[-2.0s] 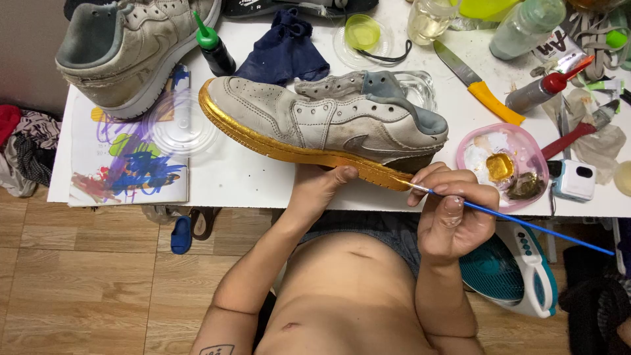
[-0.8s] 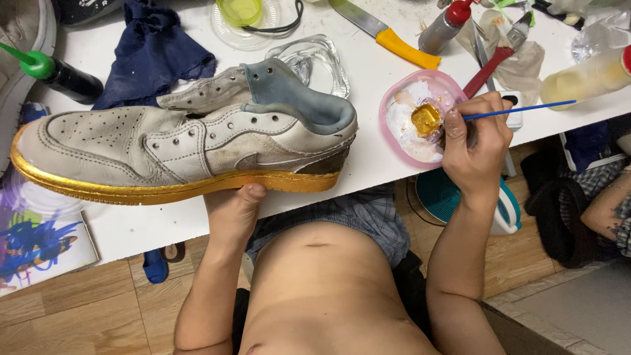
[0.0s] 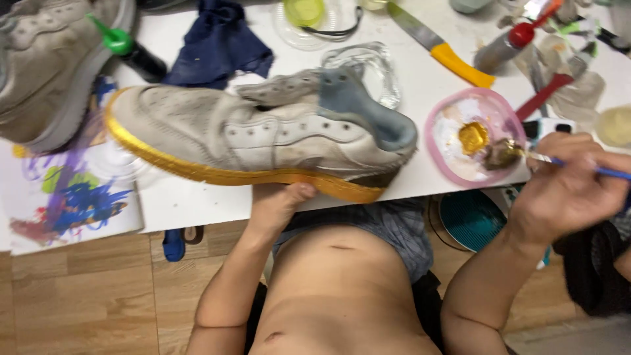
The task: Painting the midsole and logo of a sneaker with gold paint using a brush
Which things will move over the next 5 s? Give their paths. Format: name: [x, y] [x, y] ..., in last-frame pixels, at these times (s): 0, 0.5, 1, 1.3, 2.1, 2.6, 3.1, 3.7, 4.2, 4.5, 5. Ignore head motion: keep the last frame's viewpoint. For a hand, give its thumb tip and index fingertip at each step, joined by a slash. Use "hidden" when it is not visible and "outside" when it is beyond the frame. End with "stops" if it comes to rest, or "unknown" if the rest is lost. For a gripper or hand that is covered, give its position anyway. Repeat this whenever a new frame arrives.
grey sneaker with gold midsole: [268, 136] [293, 138] [318, 138] [323, 140] [327, 140] [329, 140] [329, 140] [330, 141] [331, 141] [328, 141] [310, 142]
thin blue paintbrush: [596, 170] [458, 246] [426, 256] [419, 258] [422, 261] [421, 261] [424, 262] [425, 262] [429, 265] [447, 255] [577, 246]
left hand: [309, 189]/[310, 189] [308, 201]/[312, 148] [314, 211]/[324, 137] [314, 212]/[320, 125] [317, 212]/[318, 127] [319, 212]/[316, 126] [318, 212]/[317, 128] [320, 212]/[317, 128] [321, 213]/[316, 127] [319, 212]/[316, 130] [283, 207]/[322, 140]
right hand: [587, 160]/[577, 162] [426, 241]/[417, 229] [394, 245]/[398, 232] [390, 249]/[402, 241] [389, 254]/[396, 238] [391, 255]/[396, 240] [392, 256]/[397, 242] [395, 256]/[400, 243] [397, 255]/[402, 243] [442, 240]/[424, 263] [581, 246]/[559, 249]

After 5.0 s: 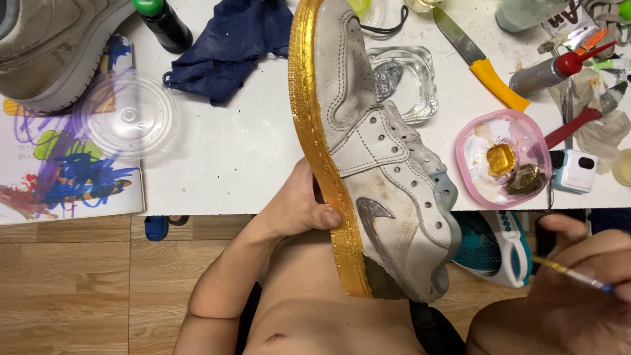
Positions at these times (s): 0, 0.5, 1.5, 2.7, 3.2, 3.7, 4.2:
grey sneaker with gold midsole: [365, 150] [359, 151] [370, 148] [388, 156] stops
thin blue paintbrush: [613, 290] [627, 208] [616, 196] [487, 302] [480, 300] stops
left hand: [336, 220]/[369, 148] [344, 212]/[361, 134] [360, 218]/[374, 135] [371, 226]/[373, 138] stops
right hand: [621, 291]/[590, 289] [578, 178]/[574, 182] [556, 173]/[554, 174] [477, 300]/[459, 283] [466, 294]/[452, 279] stops

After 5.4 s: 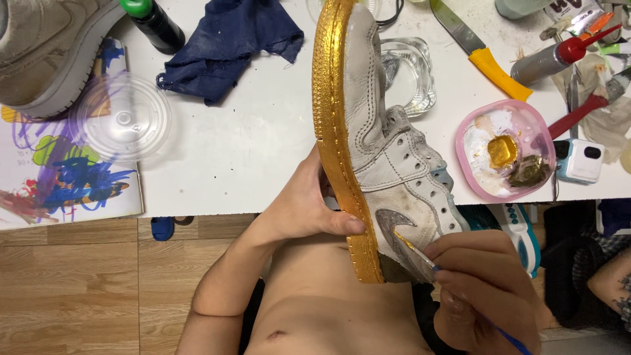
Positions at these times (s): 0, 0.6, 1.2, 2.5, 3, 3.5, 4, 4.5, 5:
thin blue paintbrush: [468, 299] [471, 301] [473, 302] [475, 304] [477, 302] [475, 303] [472, 303] [482, 305] [476, 305]

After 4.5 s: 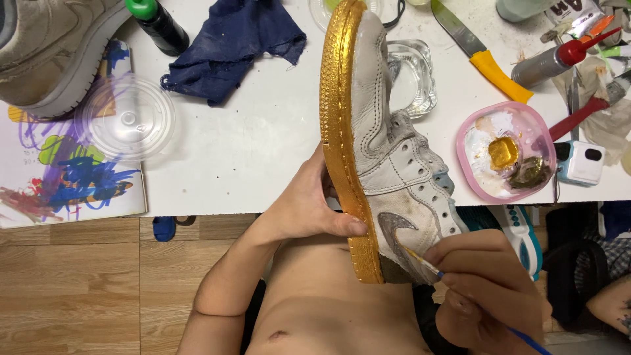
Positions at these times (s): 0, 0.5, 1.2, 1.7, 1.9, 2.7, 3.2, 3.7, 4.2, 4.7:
grey sneaker with gold midsole: [380, 158] [379, 159] [379, 159] [378, 158] [381, 158] [378, 159] [370, 155] [356, 145] [358, 145] [366, 148]
thin blue paintbrush: [481, 304] [475, 304] [473, 305] [471, 303] [476, 306] [489, 308] [630, 226] outside [607, 163] outside
left hand: [362, 228]/[362, 138] [362, 230]/[360, 143] [362, 228]/[363, 138] [362, 228]/[362, 138] [363, 228]/[362, 136] [361, 229]/[362, 137] [354, 219]/[368, 142] [348, 209]/[361, 141] [350, 209]/[356, 131] [355, 214]/[367, 146]
right hand: [454, 294]/[445, 278] [451, 301]/[445, 282] [448, 296]/[442, 282] [443, 293]/[443, 278] [452, 295]/[449, 282] [464, 295]/[441, 294] [630, 230]/[600, 218] [573, 156]/[571, 160] [546, 150]/[541, 155] [621, 179]/[621, 177]

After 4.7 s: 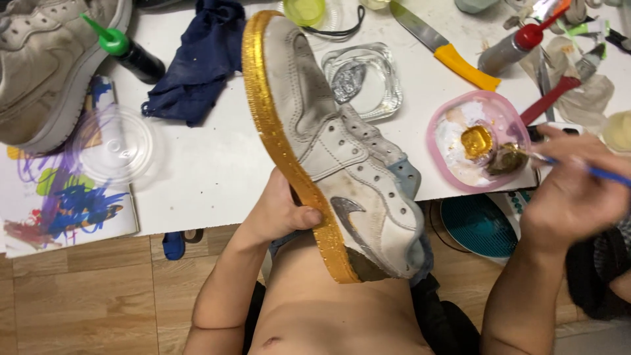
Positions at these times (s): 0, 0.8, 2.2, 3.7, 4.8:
thin blue paintbrush: [592, 170] [442, 293] [436, 296] [444, 295] [442, 297]
right hand: [575, 159]/[578, 156] [414, 282]/[409, 269] [405, 280]/[404, 270] [413, 283]/[406, 273] [404, 283]/[409, 273]

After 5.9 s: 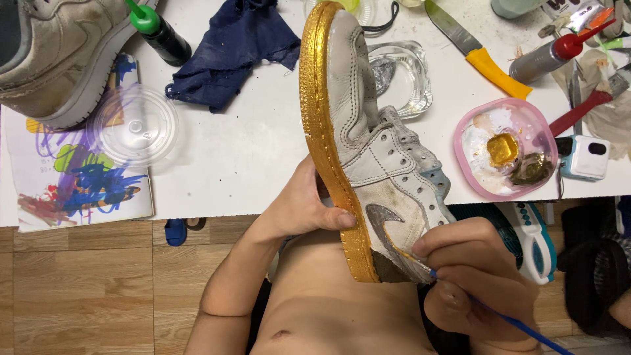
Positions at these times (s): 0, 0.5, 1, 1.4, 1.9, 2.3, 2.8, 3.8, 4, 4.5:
thin blue paintbrush: [479, 302] [471, 301] [481, 302] [476, 304] [459, 309] [459, 309] [461, 308] [461, 307] [474, 305] [478, 305]
right hand: [443, 286]/[439, 280] [434, 285]/[435, 276] [448, 289]/[445, 278] [448, 302]/[445, 283] [435, 306]/[436, 290] [438, 303]/[436, 288] [434, 311]/[437, 289] [437, 308]/[433, 286] [444, 295]/[445, 285] [442, 296]/[443, 283]

